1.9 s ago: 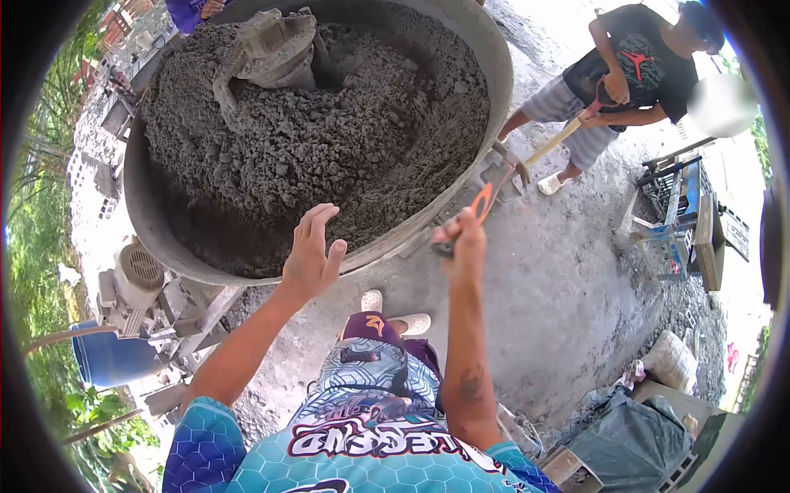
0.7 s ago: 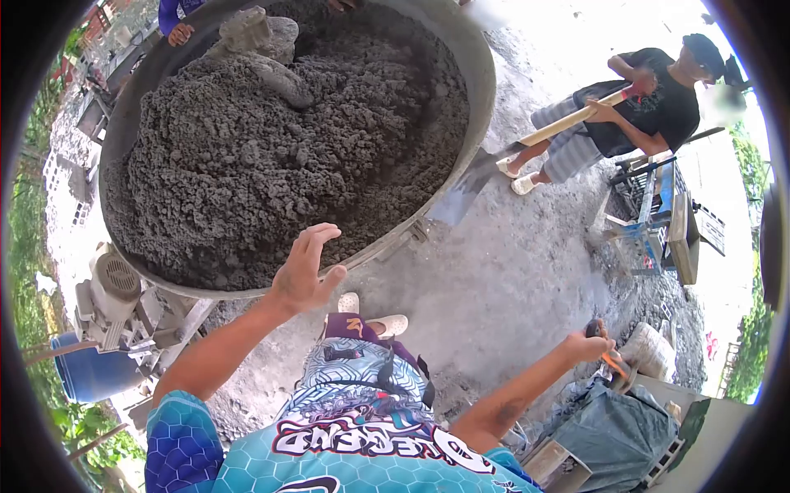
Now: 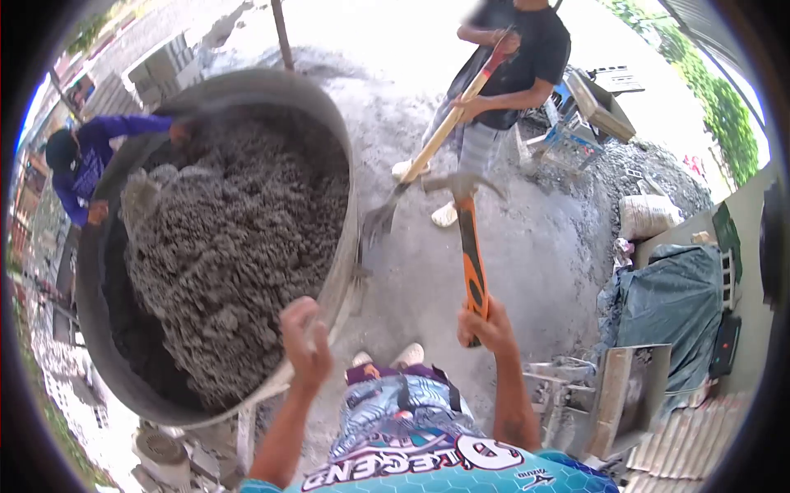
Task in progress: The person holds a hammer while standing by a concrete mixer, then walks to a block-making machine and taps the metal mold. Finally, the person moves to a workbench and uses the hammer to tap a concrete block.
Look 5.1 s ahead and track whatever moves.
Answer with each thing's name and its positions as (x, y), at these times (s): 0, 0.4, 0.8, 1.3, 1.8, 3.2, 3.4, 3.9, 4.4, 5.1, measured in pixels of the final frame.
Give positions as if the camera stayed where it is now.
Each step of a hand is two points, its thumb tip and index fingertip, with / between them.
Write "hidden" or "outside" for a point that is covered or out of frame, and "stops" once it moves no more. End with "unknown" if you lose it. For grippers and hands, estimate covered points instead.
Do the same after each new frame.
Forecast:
orange and black claw hammer: (470, 246) (484, 338) (599, 348) (652, 374) (719, 406) (674, 376) (688, 365) (677, 328) (642, 328) (656, 456)
left hand: (323, 323)/(312, 308) (500, 348)/(502, 337) (601, 349)/(609, 339) (616, 351)/(616, 347) (621, 340)/(619, 340) (624, 353)/(618, 352) (633, 346)/(630, 343) (686, 310)/(690, 301) (629, 305)/(625, 312) (626, 390)/(618, 391)
right hand: (462, 313)/(468, 315) (487, 361)/(493, 361) (587, 346)/(588, 339) (653, 360)/(647, 370) (725, 394)/(717, 401) (672, 369)/(667, 374) (686, 354)/(681, 363) (676, 337)/(671, 340) (667, 332)/(658, 322) (660, 455)/(657, 458)

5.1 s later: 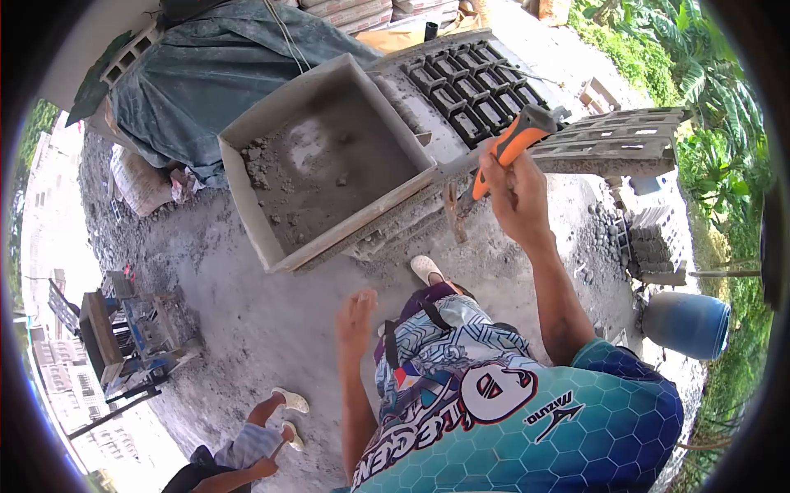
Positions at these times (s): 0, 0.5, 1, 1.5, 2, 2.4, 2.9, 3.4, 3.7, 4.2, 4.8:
orange and black claw hammer: (489, 173) (488, 94) (483, 98) (486, 98) (487, 91) (484, 94) (412, 178) (306, 294) (265, 378) (315, 485) (213, 403)
left hand: (365, 299)/(371, 297) (382, 309)/(376, 309) (364, 316)/(360, 312) (365, 323)/(360, 320) (364, 316)/(358, 313) (366, 326)/(361, 323) (342, 287)/(318, 251) (293, 361)/(275, 321) (272, 438)/(263, 416) (312, 492)/(318, 484) (211, 420)/(221, 416)
right hand: (487, 162)/(490, 153) (487, 87)/(494, 86) (477, 88)/(485, 85) (482, 92)/(489, 89) (481, 84)/(489, 82) (482, 90)/(489, 88) (418, 133)/(403, 139) (320, 215)/(304, 240) (284, 361)/(291, 354) (276, 490)/(288, 487) (188, 390)/(197, 384)

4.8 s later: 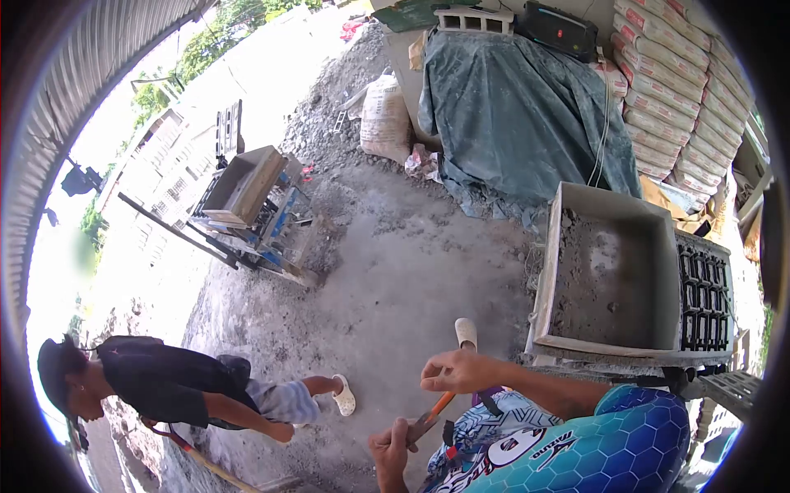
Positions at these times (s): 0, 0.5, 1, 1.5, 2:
orange and black claw hammer: (432, 413) (428, 209) (436, 123) (463, 33) (477, 22)
left hand: (398, 420)/(411, 424) (373, 197)/(389, 211) (383, 130)/(385, 135) (402, 92)/(402, 96) (429, 78)/(429, 83)
right hand: (429, 384)/(427, 380) (412, 195)/(420, 219) (423, 120)/(429, 123) (461, 38)/(455, 33) (472, 24)/(473, 21)

